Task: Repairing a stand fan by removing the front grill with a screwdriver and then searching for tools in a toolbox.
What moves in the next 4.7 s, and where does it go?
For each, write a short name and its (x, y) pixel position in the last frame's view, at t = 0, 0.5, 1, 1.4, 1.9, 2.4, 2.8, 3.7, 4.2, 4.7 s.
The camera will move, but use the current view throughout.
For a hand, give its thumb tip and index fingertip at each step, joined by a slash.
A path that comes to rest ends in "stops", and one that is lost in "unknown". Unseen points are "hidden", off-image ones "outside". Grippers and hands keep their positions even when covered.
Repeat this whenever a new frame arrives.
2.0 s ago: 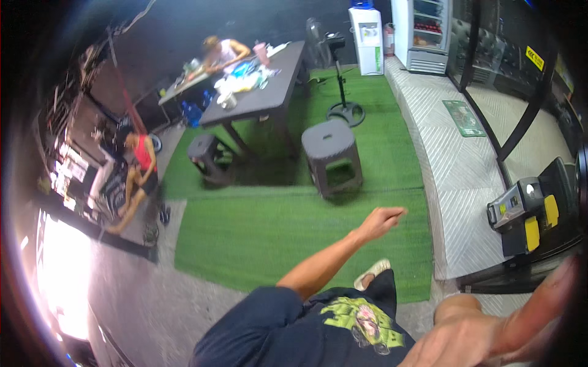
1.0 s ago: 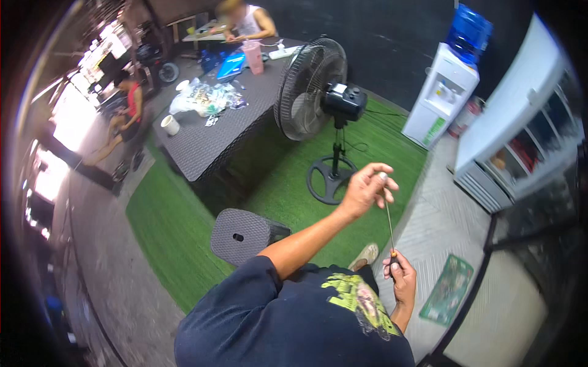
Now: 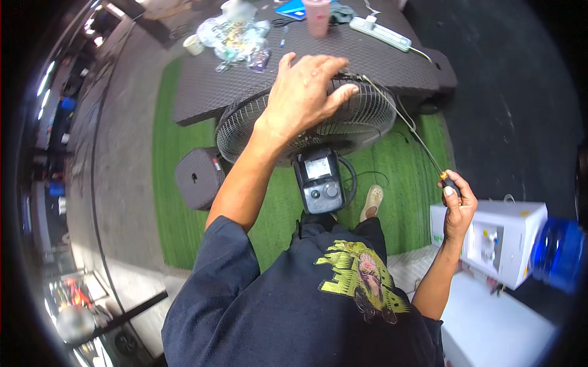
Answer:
long screwdriver with black and yellow handle: (424, 147) (390, 123) (389, 116) (390, 115) (401, 100) (405, 92) (400, 97) (385, 104) (389, 102) (385, 94)
black stand fan: (316, 161) (308, 168) (319, 167) (325, 165) (328, 164) (325, 167) (319, 167) (310, 176) stops
round wire front fan grill: (305, 103) (306, 104) (327, 108) (332, 106) (334, 103) (332, 103) (330, 105) (316, 107) (317, 108) (315, 103)
thin black fan rim ring: (307, 112) (311, 114) (335, 121) (341, 122) (343, 119) (342, 120) (337, 117) (321, 119) (321, 118) (319, 113)
left hand: (349, 85)/(341, 63) (333, 101)/(319, 85) (334, 107)/(307, 87) (327, 103)/(303, 89) (336, 100)/(308, 85) (343, 103)/(318, 85) (338, 99)/(318, 82) (314, 137)/(298, 75) stops
right hand: (447, 188)/(447, 173) (435, 134)/(424, 125) (430, 122)/(420, 112) (421, 121)/(411, 112) (427, 98)/(418, 108) (431, 102)/(420, 83) (427, 104)/(425, 94) (426, 107)/(425, 106) (420, 108)/(420, 100) (417, 100)/(414, 90)

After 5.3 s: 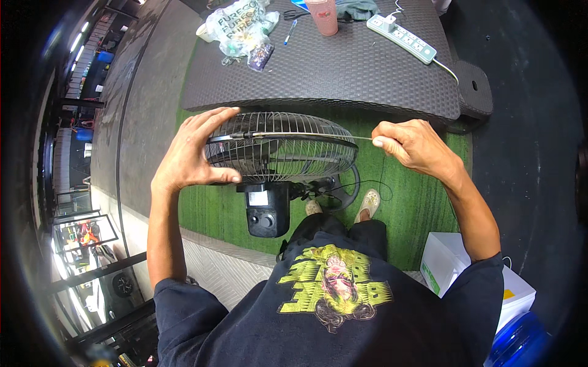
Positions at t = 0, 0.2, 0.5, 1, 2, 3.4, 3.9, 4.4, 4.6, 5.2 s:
long screwdriver with black and yellow handle: (340, 137) (342, 136) (353, 143) (349, 143) (369, 142) (364, 140) (360, 145) (355, 147) (359, 142) (351, 142)
black stand fan: (269, 188) (270, 189) (275, 188) (274, 192) (302, 181) (300, 182) (300, 182) (297, 183) (295, 181) (285, 184)
round wire front fan grill: (280, 124) (282, 124) (286, 124) (284, 127) (309, 131) (311, 129) (312, 128) (309, 129) (308, 127) (294, 129)
thin black fan rim ring: (280, 136) (282, 136) (286, 137) (284, 140) (307, 147) (310, 145) (311, 145) (307, 144) (306, 142) (294, 147)
left hand: (244, 180)/(235, 111) (272, 147)/(270, 119) (273, 136)/(270, 129) (272, 143)/(270, 132) (264, 147)/(257, 134) (266, 147)/(259, 134) (268, 146)/(262, 133) (270, 147)/(263, 133) (272, 146)/(263, 132) (276, 167)/(268, 121)
right hand: (378, 143)/(381, 138) (379, 142)/(379, 136) (409, 129)/(398, 161) (408, 137)/(394, 152) (410, 154)/(410, 136) (405, 152)/(402, 140) (406, 144)/(401, 141) (408, 144)/(401, 148) (399, 152)/(401, 138) (398, 150)/(395, 123)

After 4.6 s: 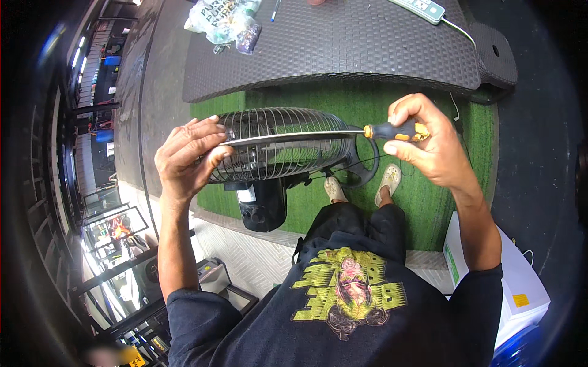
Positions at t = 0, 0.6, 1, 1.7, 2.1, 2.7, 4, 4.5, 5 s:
long screwdriver with black and yellow handle: (335, 132) (326, 133) (353, 122) (354, 81) (379, 73) (386, 42) (345, 54) (339, 120) (339, 153)
black stand fan: (264, 184) (253, 188) (252, 189) (268, 183) (280, 178) (252, 181) (251, 181) (258, 180) (261, 180)
round wire front fan grill: (273, 121) (256, 127) (258, 125) (261, 122) (273, 115) (244, 116) (247, 112) (257, 111) (257, 113)
thin black fan rim ring: (273, 139) (259, 146) (259, 145) (264, 141) (277, 132) (246, 130) (248, 128) (257, 127) (257, 126)
left hand: (233, 150)/(223, 136) (242, 171)/(226, 123) (240, 185)/(227, 119) (175, 142)/(195, 129) (181, 133)/(205, 129) (173, 157)/(190, 132) (224, 120)/(239, 120) (222, 111)/(243, 115) (216, 108)/(236, 110)
right hand: (389, 141)/(391, 121) (385, 139)/(384, 102) (404, 129)/(412, 111) (362, 111)/(353, 114) (376, 106)/(369, 112) (340, 125)/(365, 109) (324, 133)/(340, 119) (359, 160)/(371, 142) (396, 180)/(396, 162)

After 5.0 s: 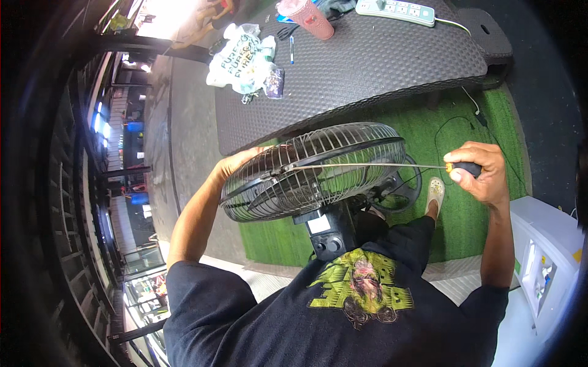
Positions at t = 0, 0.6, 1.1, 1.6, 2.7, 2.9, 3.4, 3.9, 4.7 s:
long screwdriver with black and yellow handle: (400, 164) (391, 162) (382, 160) (405, 152) (394, 167) (390, 169) (401, 168) (417, 153) (410, 161)
black stand fan: (323, 213) (322, 215) (323, 216) (348, 204) stops
round wire front fan grill: (308, 149) (310, 148) (310, 150) (332, 149) (335, 149) (337, 149) stops
thin black fan rim ring: (311, 161) (311, 161) (311, 165) (333, 170) (337, 170) (339, 170) stops
left hand: (268, 148)/(285, 150) (264, 150)/(282, 156) (265, 149)/(277, 156) (252, 182)/(241, 161) (277, 187)/(261, 174) (280, 188)/(260, 178) (281, 187)/(261, 179) (285, 183)/(263, 175) (289, 180)/(273, 173)
right hand: (454, 174)/(450, 158) (440, 166)/(435, 154) (432, 152)/(425, 152) (445, 153)/(441, 144) (434, 164)/(429, 163) (434, 157)/(428, 167) (441, 156)/(438, 167) (447, 161)/(449, 143) (451, 165)/(460, 150)

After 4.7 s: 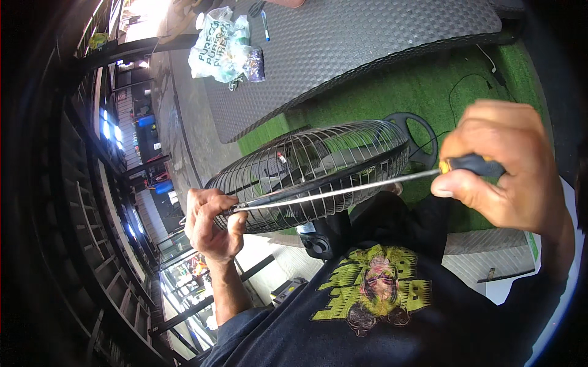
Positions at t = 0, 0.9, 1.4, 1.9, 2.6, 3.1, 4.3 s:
long screwdriver with black and yellow handle: (381, 183) (385, 188) (386, 174) (383, 169) (368, 158) (382, 12) (375, 13)
black stand fan: (320, 220) (321, 219) (323, 217) (321, 216) (315, 217) (307, 220) (288, 225)
round wire front fan grill: (305, 157) (301, 161) (302, 159) (301, 157) (280, 162) (255, 178) (255, 171)
thin black fan rim ring: (309, 184) (314, 177) (316, 168) (315, 164) (320, 159) (321, 166) (326, 136)
left hand: (246, 207)/(230, 201) (249, 207)/(232, 199) (252, 205)/(233, 198) (250, 203)/(232, 196) (257, 201)/(238, 195) (265, 207)/(244, 196) (246, 202)/(237, 186)
right hand: (443, 190)/(461, 165) (453, 195)/(464, 173) (461, 188)/(475, 165) (451, 178)/(457, 153) (438, 158)/(432, 150) (396, 17)/(392, 10) (349, 163)/(352, 149)

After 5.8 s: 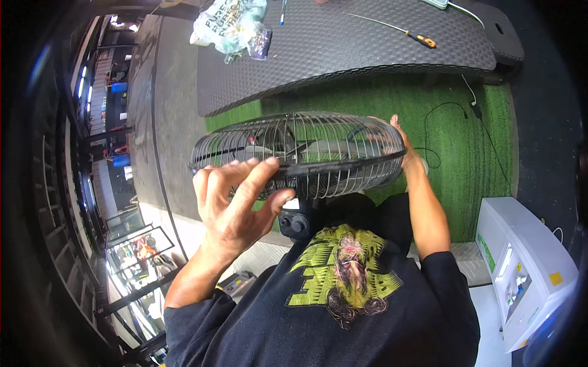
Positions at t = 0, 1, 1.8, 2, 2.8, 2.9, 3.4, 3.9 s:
round wire front fan grill: (298, 139) (296, 126) (287, 140) (286, 139) (291, 113) (289, 110) (261, 83) (228, 103)
thin black fan rim ring: (300, 169) (299, 172) (354, 213) (319, 207) (319, 207) (319, 207) (297, 223) (286, 227)
left hand: (282, 183)/(272, 160) (305, 192)/(270, 178) (288, 274)/(283, 190) (179, 130)/(200, 114) (214, 136)/(215, 131) (210, 134)/(214, 132) (197, 133)/(205, 130) (193, 165)/(202, 164)
right hand: (397, 113)/(369, 118) (392, 109)/(366, 114) (380, 138)/(362, 126) (382, 139)/(366, 127) (393, 99)/(389, 102) (436, 107)/(429, 111) (368, 212)/(361, 198) (356, 205)/(348, 196)

